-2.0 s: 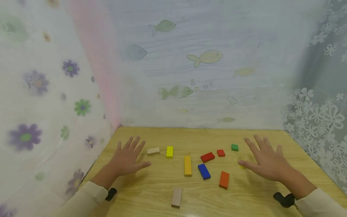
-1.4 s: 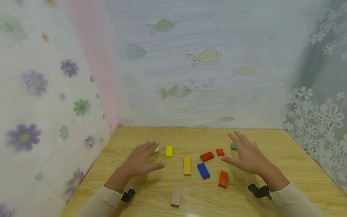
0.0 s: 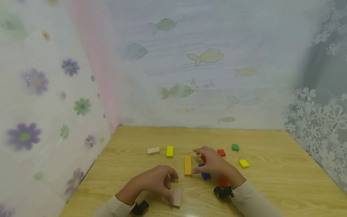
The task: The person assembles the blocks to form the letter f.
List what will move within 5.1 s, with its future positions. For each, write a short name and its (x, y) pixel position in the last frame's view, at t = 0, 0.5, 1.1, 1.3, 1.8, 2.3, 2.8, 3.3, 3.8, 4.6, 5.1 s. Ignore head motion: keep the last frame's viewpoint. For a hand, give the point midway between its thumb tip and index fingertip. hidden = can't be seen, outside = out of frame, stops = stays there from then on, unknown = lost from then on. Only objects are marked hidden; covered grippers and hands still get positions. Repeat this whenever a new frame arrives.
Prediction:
plain beige wooden block: (177, 198) (177, 198) (177, 198) (177, 198) (178, 197) (178, 197) (180, 196) (183, 193) stops
left hand: (174, 190) (173, 195) (173, 196) (173, 197) (173, 198) (174, 197) (177, 196) (180, 194) stops
right hand: (191, 160) (190, 163) (188, 165) (188, 165) (187, 166) (188, 168) (189, 166) (187, 167) (186, 169) stops

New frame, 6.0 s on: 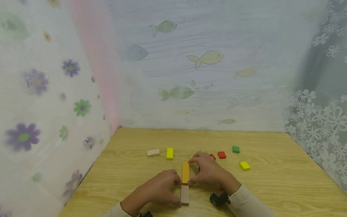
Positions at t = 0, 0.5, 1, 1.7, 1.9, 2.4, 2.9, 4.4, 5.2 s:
left hand: (180, 196) (180, 195) (180, 195) (180, 195) (180, 195) (180, 195) (181, 195) (177, 178) (171, 156)

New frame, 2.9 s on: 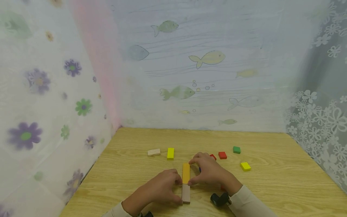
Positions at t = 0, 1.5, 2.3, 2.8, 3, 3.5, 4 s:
left hand: (181, 195) (177, 178) (172, 156) (169, 153) stops

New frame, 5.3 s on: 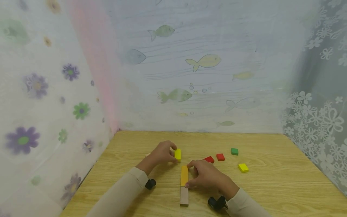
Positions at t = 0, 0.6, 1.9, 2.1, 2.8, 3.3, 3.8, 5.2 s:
bright yellow rectangular block: (178, 155) (182, 156) (184, 158) stops

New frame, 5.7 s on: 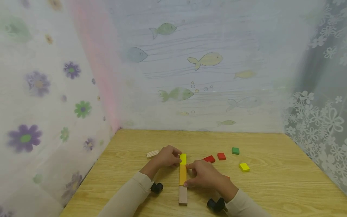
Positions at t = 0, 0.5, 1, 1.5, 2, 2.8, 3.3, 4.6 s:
left hand: (180, 157) (180, 158) (180, 164) (180, 171) (180, 173) stops
right hand: (183, 175) (182, 175) (182, 175) (182, 175) (182, 175) (182, 175) (183, 175) (205, 158)

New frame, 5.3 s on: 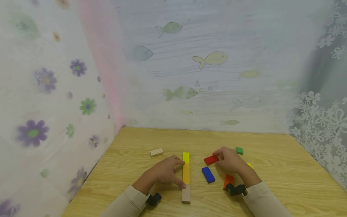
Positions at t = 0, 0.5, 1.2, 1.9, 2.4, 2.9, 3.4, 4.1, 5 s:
dark red rectangular block: (211, 160) (210, 160) (205, 153) (197, 154) stops
right hand: (213, 160) (214, 161) (207, 154) (199, 155) stops

